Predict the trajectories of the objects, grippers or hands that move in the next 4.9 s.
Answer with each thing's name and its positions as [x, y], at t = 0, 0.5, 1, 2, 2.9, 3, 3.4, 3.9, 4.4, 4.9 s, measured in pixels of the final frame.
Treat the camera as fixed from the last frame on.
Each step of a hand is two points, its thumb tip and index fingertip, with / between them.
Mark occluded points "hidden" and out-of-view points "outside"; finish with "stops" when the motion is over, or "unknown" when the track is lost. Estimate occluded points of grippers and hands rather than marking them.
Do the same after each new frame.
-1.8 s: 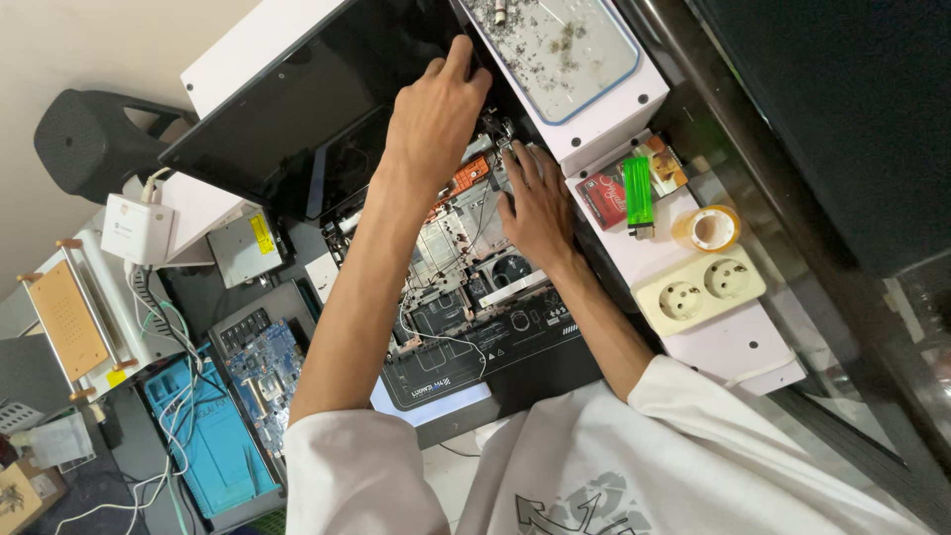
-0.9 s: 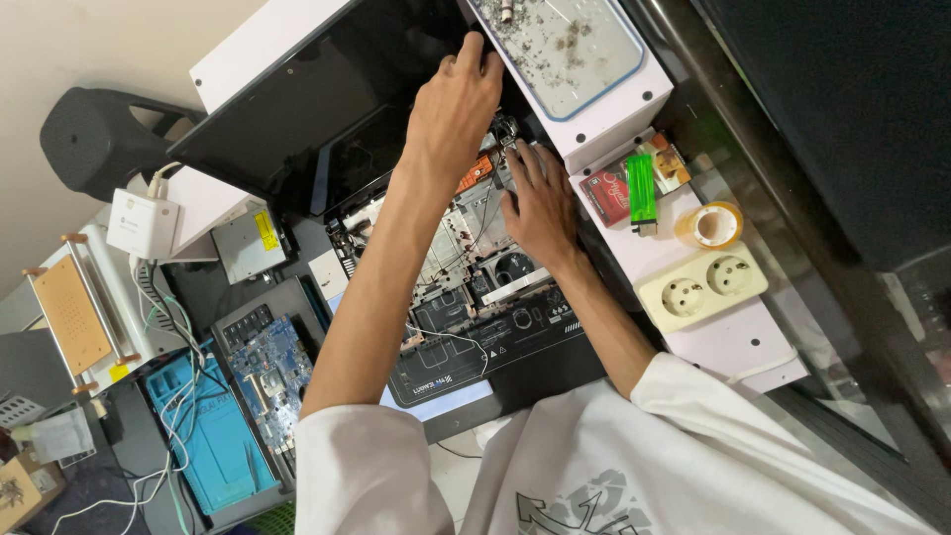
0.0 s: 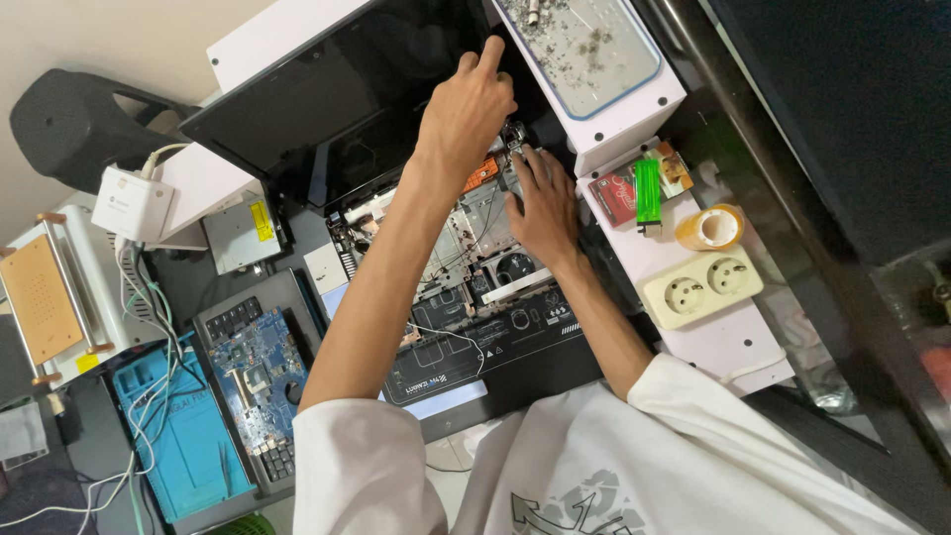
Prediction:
small black screwdriver: hidden hidden hidden [456, 154] [485, 128] [488, 127] [494, 125] hidden hidden hidden
left hand: [497, 107]/[493, 90] [494, 104]/[495, 98] [487, 104]/[487, 103] [453, 143]/[444, 138] [475, 113]/[463, 113] [475, 112]/[467, 111] [474, 109]/[472, 108] [485, 102]/[490, 96] [482, 102]/[490, 93] [494, 102]/[496, 102]
right hand: [509, 195]/[518, 156] [509, 199]/[517, 157] [510, 200]/[518, 157] [523, 180]/[520, 175] [518, 195]/[518, 166] [514, 198]/[516, 169] stops

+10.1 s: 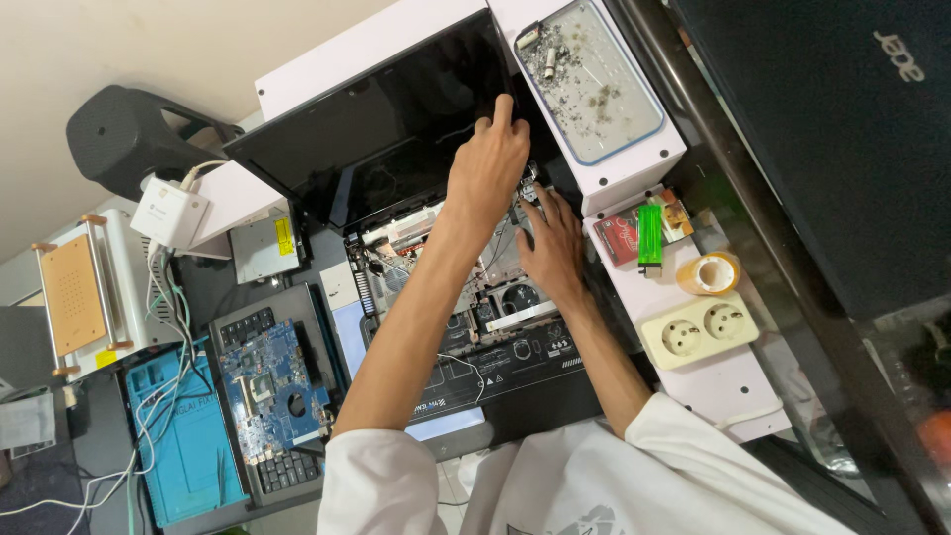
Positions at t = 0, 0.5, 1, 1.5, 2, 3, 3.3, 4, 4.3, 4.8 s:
small black screwdriver: hidden hidden [446, 213] [401, 276] [406, 311] [312, 313] [310, 293] [311, 280] stops
left hand: [498, 155]/[501, 143] [481, 167]/[493, 144] [452, 207]/[440, 206] [410, 270]/[405, 272] [416, 304]/[414, 303] [304, 319]/[305, 320] [306, 291]/[304, 293] stops
right hand: [519, 231]/[523, 201] [518, 232]/[524, 200] [524, 224]/[533, 196] [517, 231]/[508, 216] [457, 278]/[439, 260] [415, 282]/[404, 257] [384, 290]/[372, 262] [387, 293]/[379, 260] [387, 295]/[377, 263] [393, 288]/[385, 261]

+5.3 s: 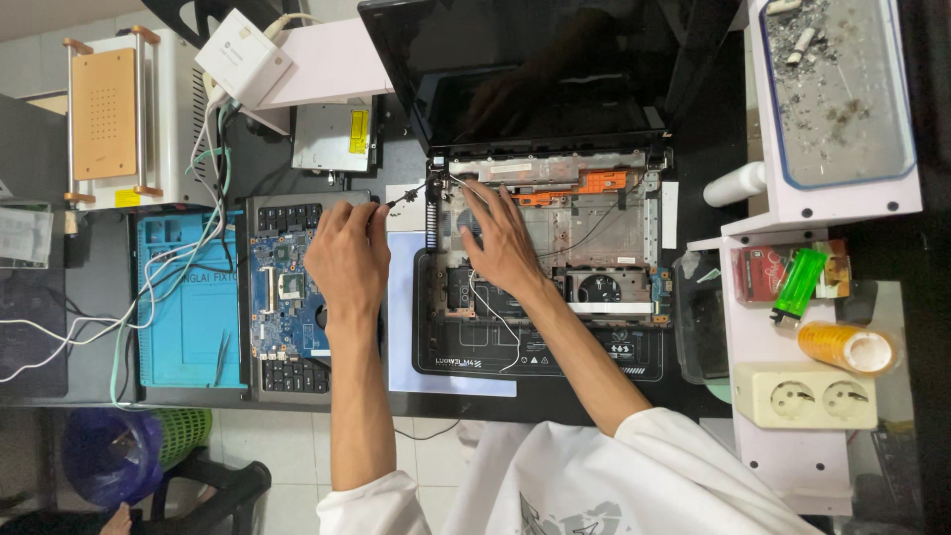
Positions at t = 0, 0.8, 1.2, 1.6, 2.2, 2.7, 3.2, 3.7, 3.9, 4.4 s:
black Acer laptop screen: [548, 68] [548, 68] [548, 68] [548, 68] [548, 68] [545, 53] [512, 59] [421, 197] [468, 289] [539, 335]
small black screwdriver: [388, 207] [370, 235] [383, 287] [400, 312] hidden hidden hidden hidden hidden hidden
left hand: [382, 206]/[375, 210] [359, 246]/[356, 251] [378, 300]/[376, 303] [404, 319]/[397, 330] [404, 220]/[383, 194] [405, 134]/[396, 123] [345, 162]/[337, 145] [247, 315]/[242, 290] [323, 339]/[326, 320] [400, 315]/[400, 299]
right hand: [463, 230]/[467, 187] [468, 231]/[460, 223] [461, 239]/[459, 227] [475, 247]/[472, 232] [671, 133]/[719, 106] [676, 117]/[682, 107] [670, 145]/[669, 135] [667, 257]/[650, 250] [614, 330]/[602, 299] [657, 386]/[646, 356]

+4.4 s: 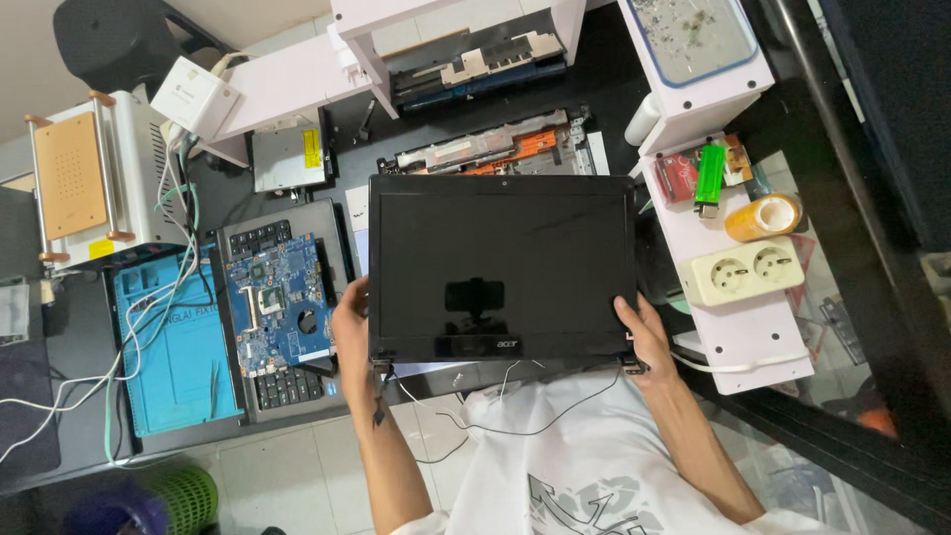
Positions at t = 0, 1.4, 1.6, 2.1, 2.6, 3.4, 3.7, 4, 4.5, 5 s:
black Acer laptop screen: [502, 267] [506, 276] [503, 267] [479, 252] [472, 228] [485, 219] [484, 223] [493, 230] [480, 213] [478, 206]
laptop bottom chassis: [490, 153] [407, 188] [327, 237] [273, 319] [271, 316] stops
left hand: [379, 289]/[377, 280] [327, 296]/[344, 294] [274, 352]/[291, 346] [282, 435]/[292, 424] [297, 418]/[311, 416] [387, 276]/[381, 265] [390, 292]/[391, 283] [396, 289]/[392, 283] [402, 284]/[386, 277] [414, 277]/[384, 271]
right hand: [618, 301]/[605, 282] [628, 300]/[613, 288] [628, 297]/[613, 282] [596, 269]/[585, 256] [583, 243]/[572, 233] [600, 246]/[587, 234] [594, 252]/[588, 229] [615, 253]/[602, 218] [595, 232]/[598, 200] [509, 290]/[503, 256]

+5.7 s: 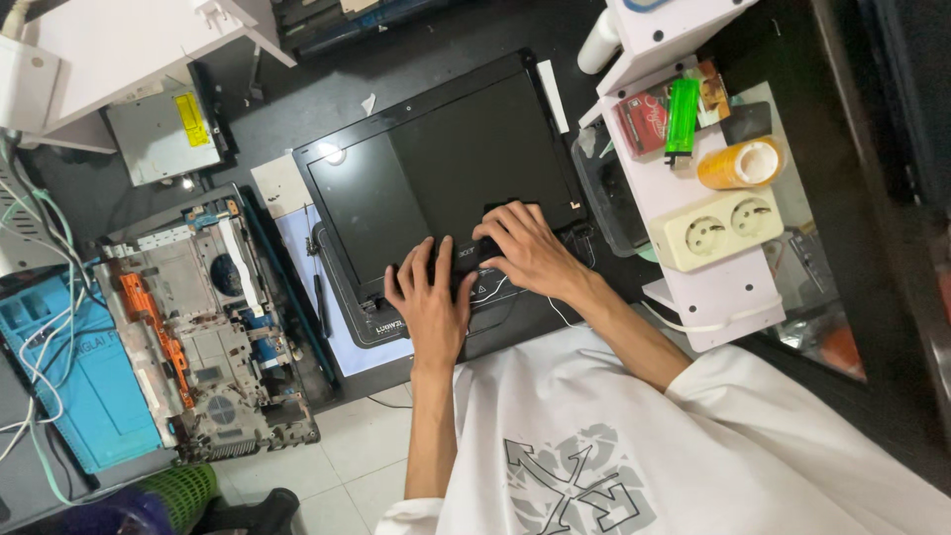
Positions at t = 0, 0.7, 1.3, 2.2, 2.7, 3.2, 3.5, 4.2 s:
left hand: [470, 271]/[445, 240] [474, 266]/[466, 241] [476, 267]/[464, 242] [492, 270]/[472, 242] [504, 265]/[472, 243] [484, 272]/[467, 245] [463, 280]/[443, 254] [426, 296]/[389, 276]
right hand: [487, 266]/[478, 235] [491, 267]/[493, 231] [488, 267]/[492, 235] [498, 271]/[499, 247] [506, 269]/[502, 240] [504, 269]/[516, 237] [503, 274]/[514, 240] [468, 289]/[470, 252]

